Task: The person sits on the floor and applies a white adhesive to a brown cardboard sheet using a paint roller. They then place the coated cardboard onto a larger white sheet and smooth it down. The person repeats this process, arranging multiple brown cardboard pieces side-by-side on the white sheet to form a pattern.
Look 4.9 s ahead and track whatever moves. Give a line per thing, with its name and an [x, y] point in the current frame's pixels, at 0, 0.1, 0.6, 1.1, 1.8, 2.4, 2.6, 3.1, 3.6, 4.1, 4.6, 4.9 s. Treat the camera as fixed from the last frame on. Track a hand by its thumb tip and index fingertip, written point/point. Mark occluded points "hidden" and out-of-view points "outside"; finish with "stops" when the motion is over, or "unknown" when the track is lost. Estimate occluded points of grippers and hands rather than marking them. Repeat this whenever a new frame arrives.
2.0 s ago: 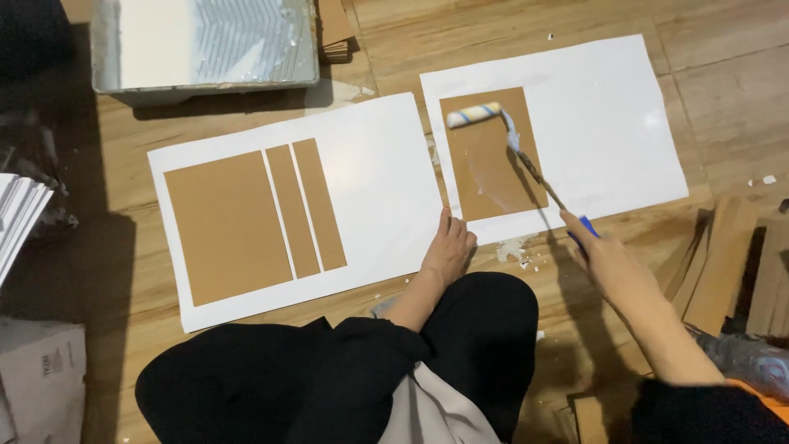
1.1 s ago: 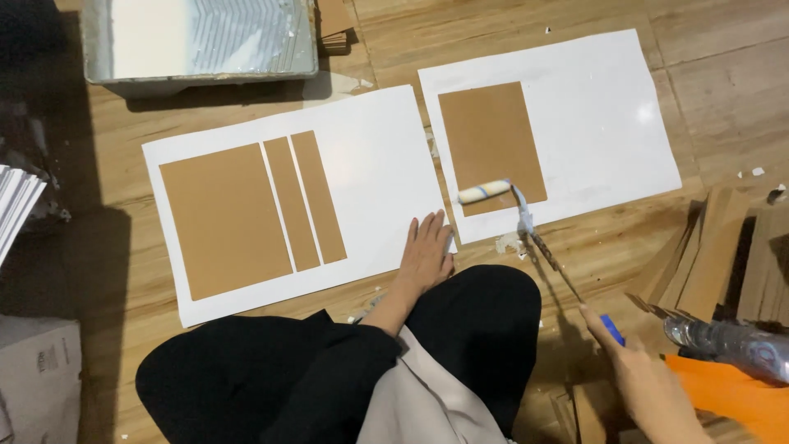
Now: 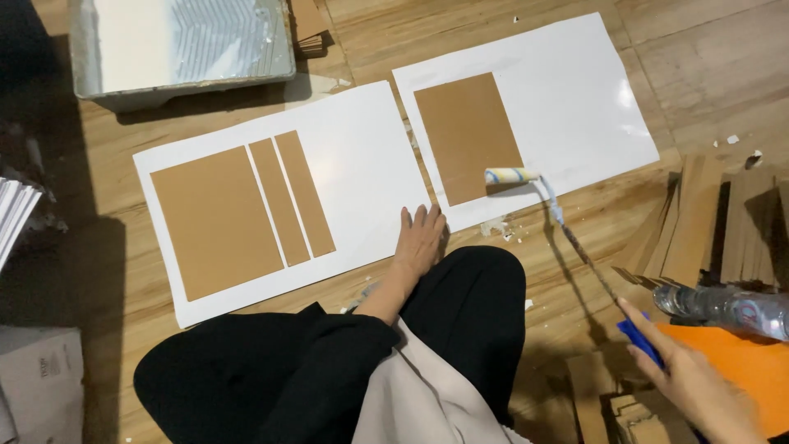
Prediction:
paint roller with blue handle: [570, 237] [572, 224] [519, 88] [572, 224] outside [162, 3] stops
brown cardboard panel: [470, 138] [470, 138] [470, 138] [470, 138] [470, 138] [466, 137] [468, 135] [497, 117] [515, 106] [371, 168] [374, 173] [375, 176]
left hand: [437, 242]/[440, 217] [449, 232]/[451, 216] [455, 230]/[457, 217] [451, 238]/[456, 212] [369, 298]/[367, 303] [369, 291]/[376, 289] [370, 290]/[377, 288] [368, 293]/[374, 290] [337, 270]/[337, 264] [311, 204]/[301, 181] [326, 206]/[316, 180] [328, 207]/[316, 181]
right hand: [631, 351]/[621, 299] [634, 337]/[619, 290] [571, 191]/[564, 162] [660, 342]/[646, 289] [339, 62]/[337, 31] [424, 156]/[466, 143] [433, 159]/[455, 155] [474, 133]/[472, 130] [558, 114]/[556, 109] [412, 164]/[413, 168] [416, 169]/[416, 172] [417, 172]/[418, 174]

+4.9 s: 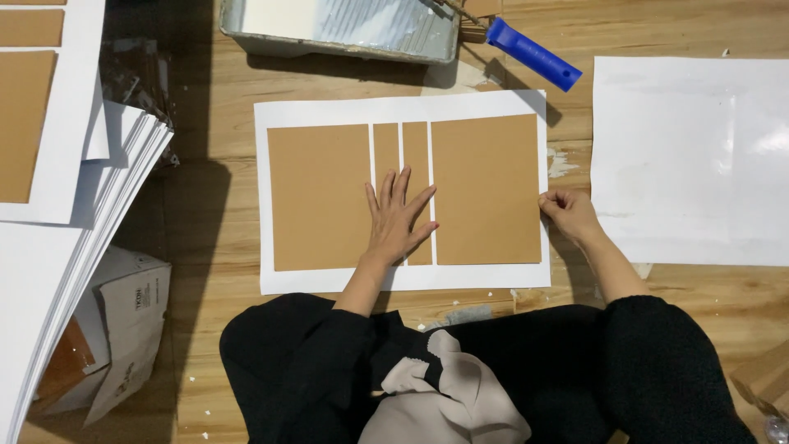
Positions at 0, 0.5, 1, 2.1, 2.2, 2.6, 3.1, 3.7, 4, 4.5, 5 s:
left hand: [440, 223]/[435, 189] [439, 223]/[435, 188] [438, 223]/[434, 189] [438, 223]/[435, 189] [438, 223]/[435, 188] [438, 223]/[436, 188] [438, 222]/[435, 188] [438, 222]/[436, 187] [437, 222]/[436, 188] [448, 266]/[436, 213] [445, 267]/[435, 216]
right hand: [536, 201]/[535, 203] [539, 202]/[539, 201] [536, 205]/[541, 198] [536, 207]/[540, 199] [536, 207]/[540, 199] [535, 207]/[539, 201] [534, 206]/[538, 200] [534, 206]/[537, 200] [540, 204]/[541, 200] [537, 254]/[540, 253] [535, 255]/[537, 254]

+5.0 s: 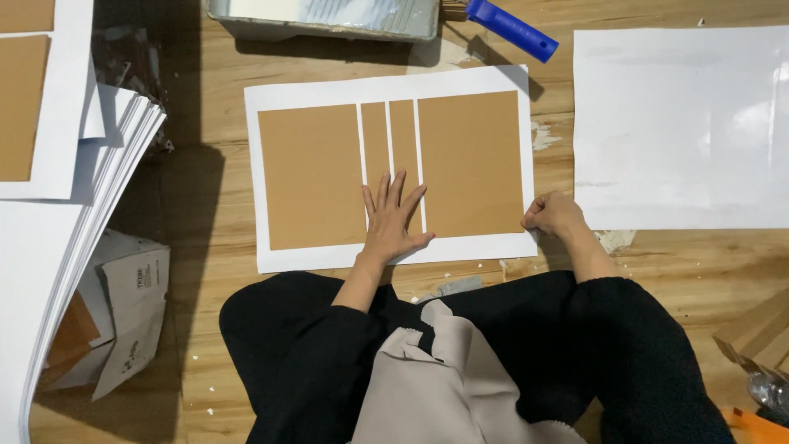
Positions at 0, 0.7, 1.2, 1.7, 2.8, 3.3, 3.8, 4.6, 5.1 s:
left hand: [436, 235]/[425, 186] [409, 208]/[402, 171] [343, 153]/[337, 124] [344, 132]/[337, 106] [380, 146]/[369, 112] [336, 190]/[315, 161] [287, 239]/[254, 221] [276, 251]/[269, 242] [274, 251]/[271, 244]
right hand: [524, 224]/[527, 224] [530, 204]/[537, 202] [429, 143]/[431, 110] [414, 126]/[423, 98] [401, 142]/[420, 107] [447, 171]/[476, 140] [392, 249]/[390, 246] [374, 254]/[369, 245] [373, 255]/[368, 246]

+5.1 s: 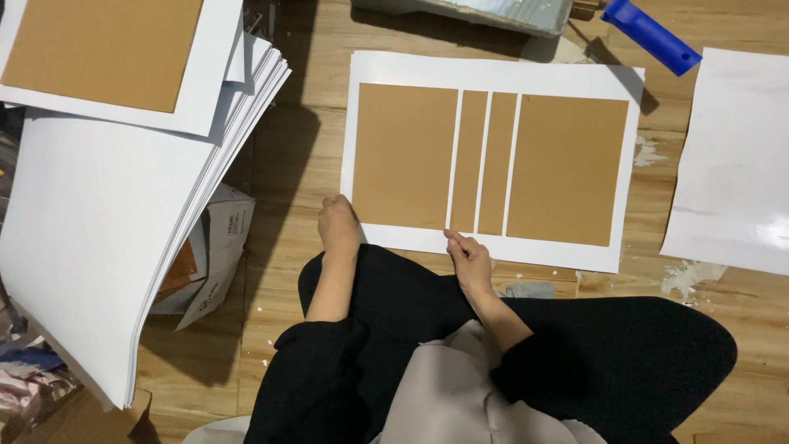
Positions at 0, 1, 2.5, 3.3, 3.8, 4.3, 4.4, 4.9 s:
white sheet with cardboard pieces: [485, 162] [485, 162] [485, 162] [485, 162] [485, 162] [488, 163] [487, 165] [492, 179]
left hand: [346, 220]/[345, 213] [340, 219]/[345, 213] [454, 124]/[446, 90] [507, 129]/[499, 89] [401, 180]/[363, 160] [355, 197]/[341, 189] [355, 190]/[341, 188] [357, 196]/[349, 196]
right hand: [449, 241]/[445, 231] [449, 242]/[444, 231] [548, 122]/[578, 85] [534, 115]/[560, 82] [618, 195]/[642, 200] [610, 239]/[642, 252] [603, 246]/[632, 257] [561, 246]/[559, 253]

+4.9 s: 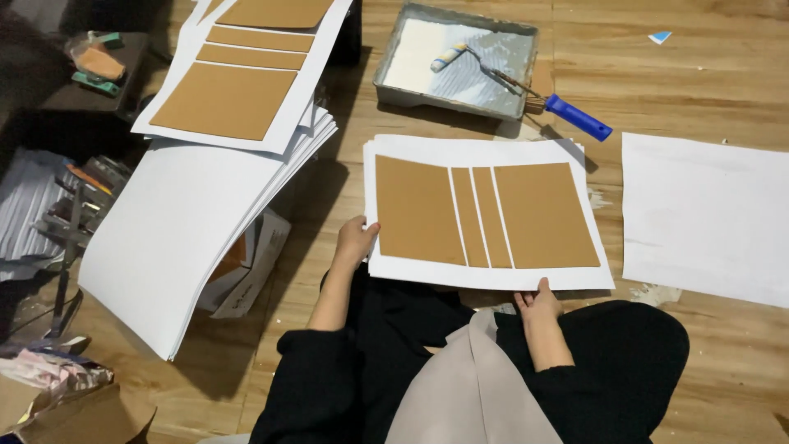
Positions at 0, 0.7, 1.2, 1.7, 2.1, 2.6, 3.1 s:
white sheet with cardboard pieces: [481, 216] [475, 200] [478, 193] stops
white sheet with cardboard pieces: [255, 49] [255, 49] [258, 45] [273, 66] [291, 101] [315, 114] [452, 132]
left hand: [376, 224]/[369, 227] [380, 159]/[374, 156] [311, 75]/[329, 73] [307, 119]/[320, 112] [308, 175]/[328, 172] [266, 203]/[266, 197] [360, 211]/[355, 203]
right hand: [543, 277]/[543, 286] [532, 272]/[541, 266] [491, 243]/[484, 238] [449, 186]/[443, 189] [369, 85]/[377, 108] [387, 131]/[384, 138] [526, 194]/[538, 185]

